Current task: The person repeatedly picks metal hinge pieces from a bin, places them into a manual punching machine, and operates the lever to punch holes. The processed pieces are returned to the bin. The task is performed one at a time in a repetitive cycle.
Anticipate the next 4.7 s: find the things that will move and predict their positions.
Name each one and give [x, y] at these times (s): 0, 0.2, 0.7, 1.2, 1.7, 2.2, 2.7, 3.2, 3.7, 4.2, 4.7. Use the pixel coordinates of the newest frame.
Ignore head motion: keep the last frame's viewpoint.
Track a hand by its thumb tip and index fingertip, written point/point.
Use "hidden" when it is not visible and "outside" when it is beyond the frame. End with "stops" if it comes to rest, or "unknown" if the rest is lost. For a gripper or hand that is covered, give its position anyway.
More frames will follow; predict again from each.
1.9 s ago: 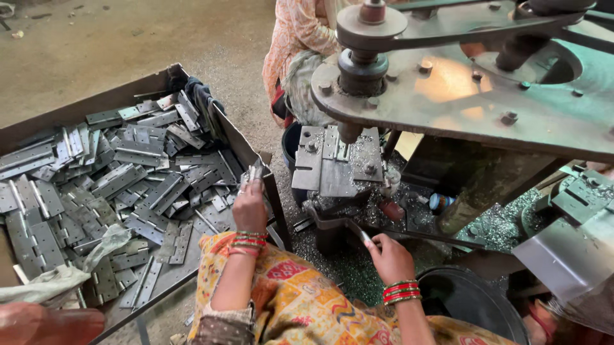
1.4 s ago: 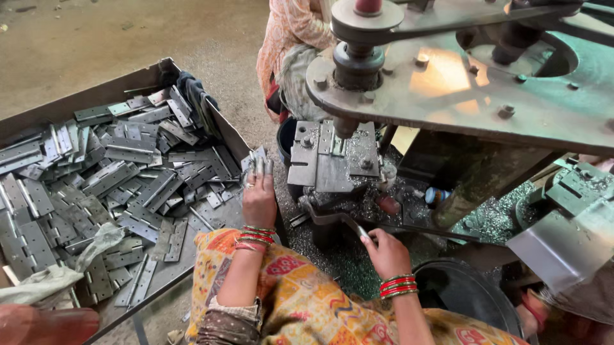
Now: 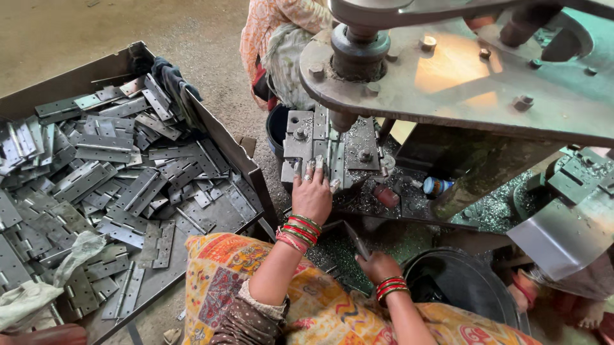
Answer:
steel butt hinge: [328, 163] [325, 160] [328, 149] [330, 143] [330, 137] [331, 128] [334, 130] [334, 139] [336, 168] [322, 167] [340, 178]
bent metal machine lever: [358, 244] [358, 241] [360, 242] [359, 231] [361, 232] [358, 235] [363, 239] [369, 234] stops
left hand: [327, 186]/[321, 180] [325, 185]/[321, 178] [329, 169]/[323, 166] [326, 169]/[326, 165] [328, 159]/[324, 159] [332, 147]/[325, 148] [327, 150]/[326, 150] [332, 174]/[325, 174] [330, 183]/[326, 178] [312, 175]/[298, 154] [333, 191]/[326, 178]
right hand: [356, 255]/[371, 263] [356, 251]/[370, 255] [358, 252]/[371, 256] [359, 248]/[375, 249] [360, 248]/[376, 250] [357, 252]/[370, 253] [359, 252]/[372, 255] [382, 220]/[385, 222] [383, 220]/[384, 223] [382, 220]/[383, 227] [380, 222]/[383, 230]

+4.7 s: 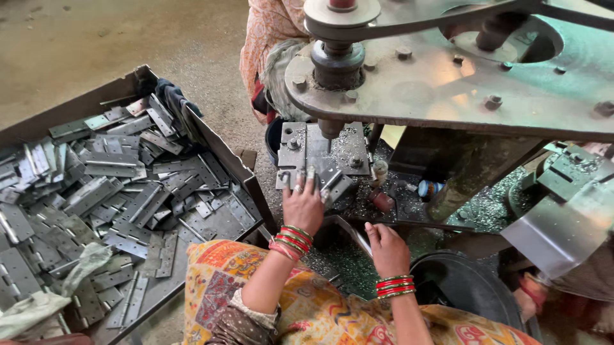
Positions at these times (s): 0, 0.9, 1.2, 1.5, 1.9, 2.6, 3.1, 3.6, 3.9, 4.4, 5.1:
steel butt hinge: [328, 183] [319, 173] [320, 170] [318, 165] [317, 162] [309, 155] [312, 156] [316, 142] [315, 143] [314, 138] [324, 131]
bent metal machine lever: [357, 236] [353, 235] [351, 234] [347, 232] [349, 243] [345, 243] [346, 247] [349, 239] [348, 241] [349, 245] [365, 246]
left hand: [321, 196]/[315, 184] [318, 184]/[312, 171] [318, 188]/[314, 181] [319, 184]/[314, 177] [317, 184]/[313, 178] [311, 178]/[307, 170] [313, 178]/[310, 170] [316, 167]/[314, 165] [318, 169]/[315, 167] [313, 157]/[313, 156] [166, 239]/[154, 228]
right hand: [368, 225]/[372, 233] [366, 225]/[370, 234] [362, 226]/[368, 235] [354, 236]/[366, 244] [344, 253]/[361, 254] [339, 251]/[357, 255] [344, 259]/[359, 261] [343, 252]/[363, 252] [342, 256]/[361, 253] [349, 255]/[362, 254] [374, 231]/[380, 236]

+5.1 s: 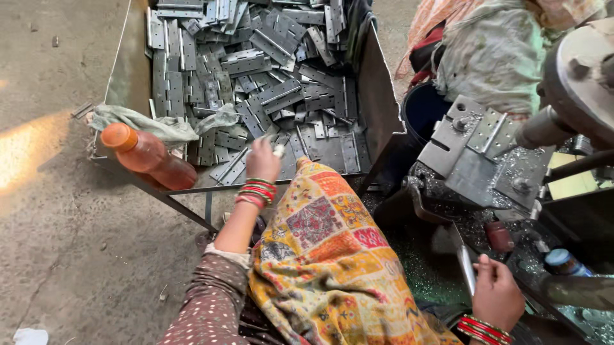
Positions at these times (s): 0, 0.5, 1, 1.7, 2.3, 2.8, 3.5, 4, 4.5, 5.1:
steel butt hinge: [493, 134] [493, 134] [493, 134] [493, 134] [493, 134] [503, 118] [509, 117] [503, 117] [502, 115] hidden
steel butt hinge: [305, 145] [303, 147] [302, 149] [597, 199] [541, 175] [534, 159] [543, 162] [533, 164] [525, 159] [528, 161]
bent metal machine lever: [464, 264] [472, 256] [472, 256] [467, 247] [464, 245] [453, 250] [454, 249] [445, 249] [457, 245] [452, 244]
left hand: [274, 150]/[269, 136] [259, 155]/[245, 144] [259, 154]/[254, 148] [460, 188]/[462, 177] [456, 183]/[458, 166] [460, 181]/[456, 172] [460, 183]/[454, 177] [455, 183]/[448, 177] [457, 180]/[451, 174] [460, 173]/[457, 164]
right hand: [486, 256]/[483, 263] [521, 284]/[534, 267] [525, 276]/[548, 262] [457, 260]/[474, 259] [456, 263]/[473, 270] [446, 263]/[456, 280] [442, 262]/[453, 275] [435, 262]/[445, 276] [449, 261]/[460, 275] [443, 260]/[454, 272]

